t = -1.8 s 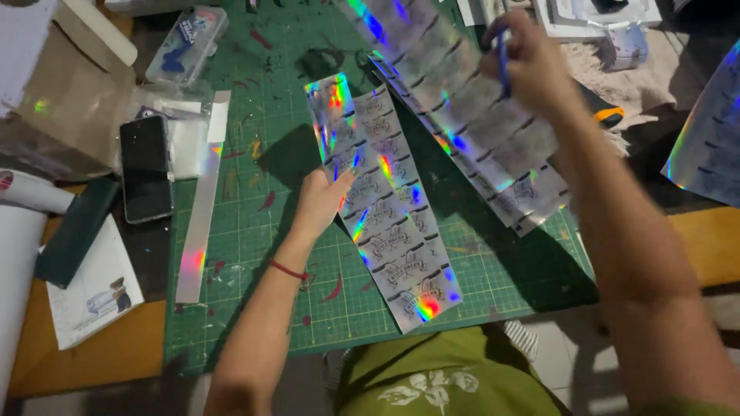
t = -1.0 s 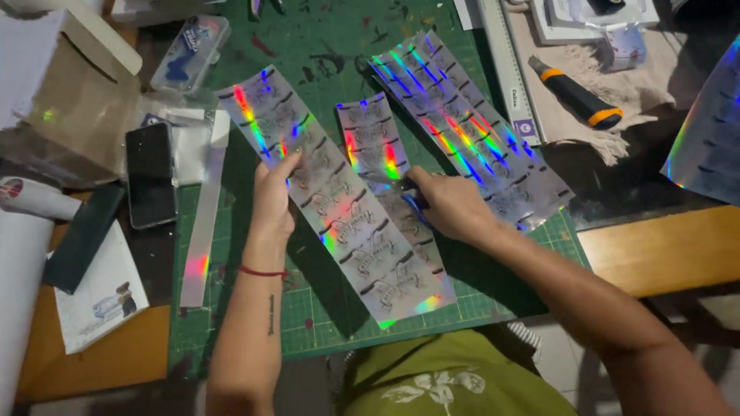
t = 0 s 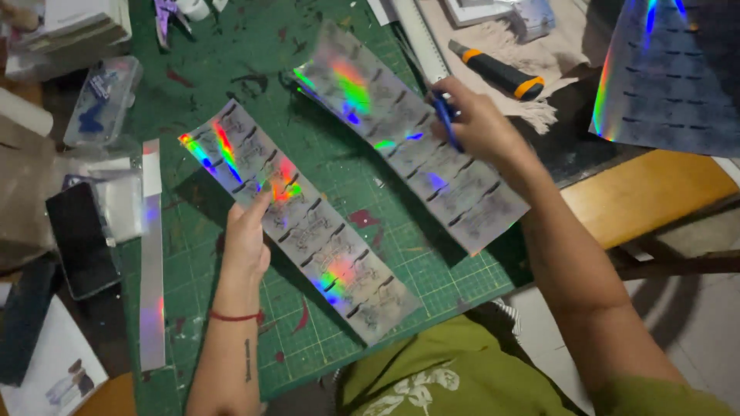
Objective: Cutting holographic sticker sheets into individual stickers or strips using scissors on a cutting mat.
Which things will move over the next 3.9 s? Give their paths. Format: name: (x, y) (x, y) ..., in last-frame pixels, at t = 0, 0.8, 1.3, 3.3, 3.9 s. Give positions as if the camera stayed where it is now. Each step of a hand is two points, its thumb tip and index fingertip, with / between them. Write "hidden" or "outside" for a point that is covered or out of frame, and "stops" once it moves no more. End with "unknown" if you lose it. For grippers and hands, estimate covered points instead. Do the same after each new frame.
blue-handled scissors: (435, 97) (449, 104) (431, 122) hidden (344, 85)
holographic sticker strip: (298, 222) (412, 127) (413, 116) (315, 206) (315, 206)
stack of holographic sticker strips: (405, 156) (409, 142) (411, 127) (321, 207) (321, 207)
large holographic sticker sheet: (671, 75) (671, 75) (671, 75) (313, 84) (82, 255)
left hand: (269, 191)/(264, 185) (332, 105)/(291, 103) (393, 105)/(361, 103) (168, 188)/(156, 170) outside
right hand: (428, 136)/(426, 92) (451, 128)/(458, 91) (445, 142)/(436, 102) unknown

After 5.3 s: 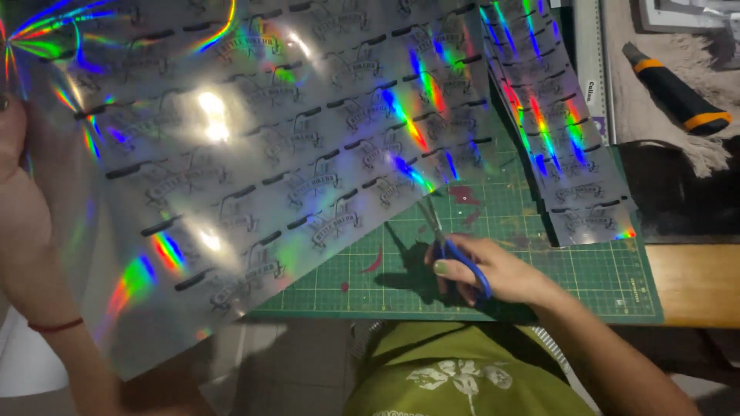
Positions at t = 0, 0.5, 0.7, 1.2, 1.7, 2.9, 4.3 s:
blue-handled scissors: (443, 243) (457, 228) (461, 224) (466, 221) (472, 215) (478, 211) (483, 203)
large holographic sticker sheet: (243, 150) (248, 144) (251, 140) (260, 130) (264, 128) (261, 127) (264, 116)
right hand: (437, 267)/(429, 267) (445, 263)/(447, 260) (447, 267)/(450, 259) (454, 259)/(461, 261) (457, 255)/(450, 245) (466, 247)/(459, 245) (474, 239)/(471, 205)

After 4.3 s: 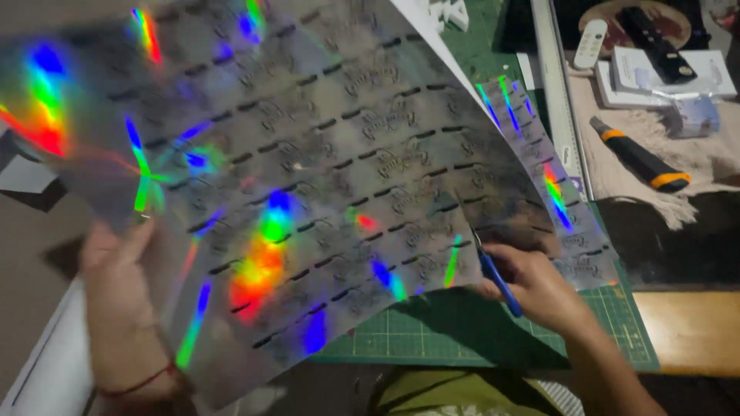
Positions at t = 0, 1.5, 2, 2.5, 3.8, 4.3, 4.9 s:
blue-handled scissors: (481, 252) (533, 298) (502, 274) (495, 273) (480, 252) (476, 248) (475, 248)
large holographic sticker sheet: (289, 173) (415, 243) (391, 232) (352, 216) (325, 206) (318, 209) (313, 205)
left hand: (151, 220)/(131, 199) (360, 107)/(363, 110) unknown
right hand: (474, 285)/(471, 254) (511, 285)/(507, 276) (497, 301)/(500, 309) (493, 306)/(500, 285) (477, 287)/(482, 274) (475, 286)/(477, 276) (475, 287)/(476, 276)

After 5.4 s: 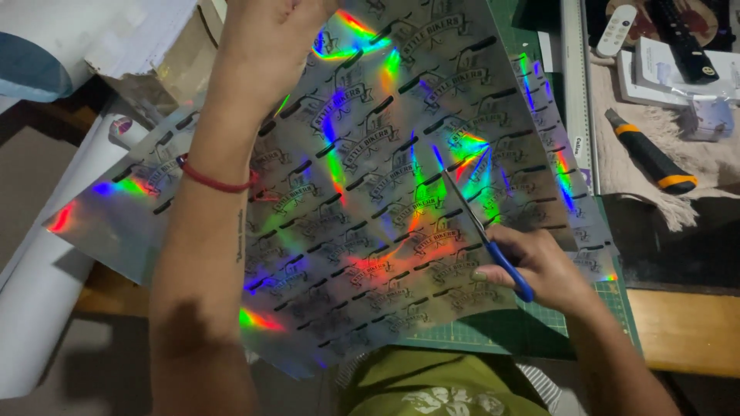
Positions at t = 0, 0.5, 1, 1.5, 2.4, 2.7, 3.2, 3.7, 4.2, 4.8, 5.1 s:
blue-handled scissors: (483, 235) (481, 227) (477, 219) (483, 214) (480, 213) (478, 208) (480, 206) (482, 196) (481, 190) (474, 181) (474, 175)
large holographic sticker sheet: (324, 191) (338, 200) (367, 205) (369, 225) (328, 199) (326, 205) (325, 202) (329, 207) (328, 211) (329, 221) (335, 229)
left hand: outside/(318, 14) (354, 0)/outside (328, 54)/(335, 53) (310, 82)/(317, 61) (314, 34)/(298, 56) (323, 41)/(295, 65) (326, 46)/(310, 67) (333, 49)/(305, 68) (344, 56)/(317, 72) (366, 75)/(357, 68) (365, 67)/(360, 86)
right hand: (476, 276)/(487, 268) (471, 268)/(487, 254) (467, 259)/(475, 250) (476, 261)/(479, 233) (473, 259)/(493, 246) (469, 254)/(492, 244) (471, 253)/(495, 239) (470, 242)/(497, 232) (465, 237)/(493, 226) (462, 228)/(480, 215) (459, 221)/(474, 207)

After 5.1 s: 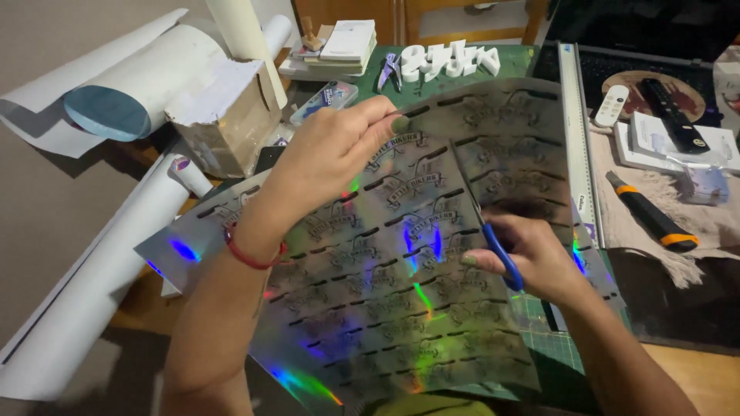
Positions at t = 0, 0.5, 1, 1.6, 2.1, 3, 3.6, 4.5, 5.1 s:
blue-handled scissors: (481, 220) (478, 220) (478, 221) (479, 211) (478, 200) (484, 188) (486, 228) (542, 216) (611, 192)
large holographic sticker sheet: (358, 254) (352, 261) (353, 261) (351, 263) (349, 267) (348, 269) (331, 256) (387, 247) (441, 182)
holographic sticker strip: hidden hidden hidden hidden hidden (509, 176) (484, 265) (551, 209) (551, 209)
left hand: (392, 127)/(387, 141) (397, 126)/(378, 149) (400, 127)/(380, 152) (407, 135)/(384, 156) (411, 139)/(393, 157) (430, 139)/(414, 154) (370, 138)/(367, 151) (425, 107)/(408, 132) (302, 170)/(250, 130)
right hand: (467, 259)/(481, 249) (460, 259)/(490, 264) (461, 259)/(490, 263) (461, 253)/(487, 253) (462, 246)/(484, 240) (464, 225)/(480, 217) (503, 253)/(493, 225) (520, 227)/(525, 199) (555, 225)/(582, 189)

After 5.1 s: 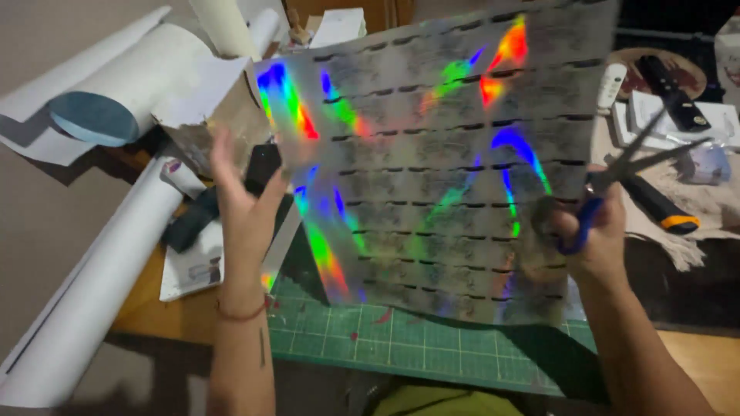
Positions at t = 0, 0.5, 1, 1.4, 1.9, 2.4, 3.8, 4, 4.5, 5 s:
blue-handled scissors: (607, 177) (651, 171) (607, 162) (505, 233) (460, 241) (463, 239) (455, 243) (455, 246) (456, 244) (460, 241)
large holographic sticker sheet: (434, 173) (466, 165) (430, 148) (248, 101) (290, 120) (282, 122) (281, 153) (276, 151) (299, 155) (298, 157)
left hand: (288, 168)/(234, 129) (344, 250)/(350, 228) (312, 257)/(337, 233) (230, 204)/(223, 187) (263, 212)/(247, 189) (258, 221)/(247, 203) (279, 253)/(276, 232) (278, 254)/(276, 231) (287, 265)/(287, 245) (295, 258)/(295, 238)
right hand: (550, 214)/(577, 175) (587, 201)/(609, 177) (559, 198)/(581, 165) (498, 261)/(488, 247) (447, 286)/(450, 270) (453, 276)/(458, 272) (449, 275)/(458, 281) (446, 277)/(454, 282) (445, 277)/(453, 277) (448, 272)/(463, 278)

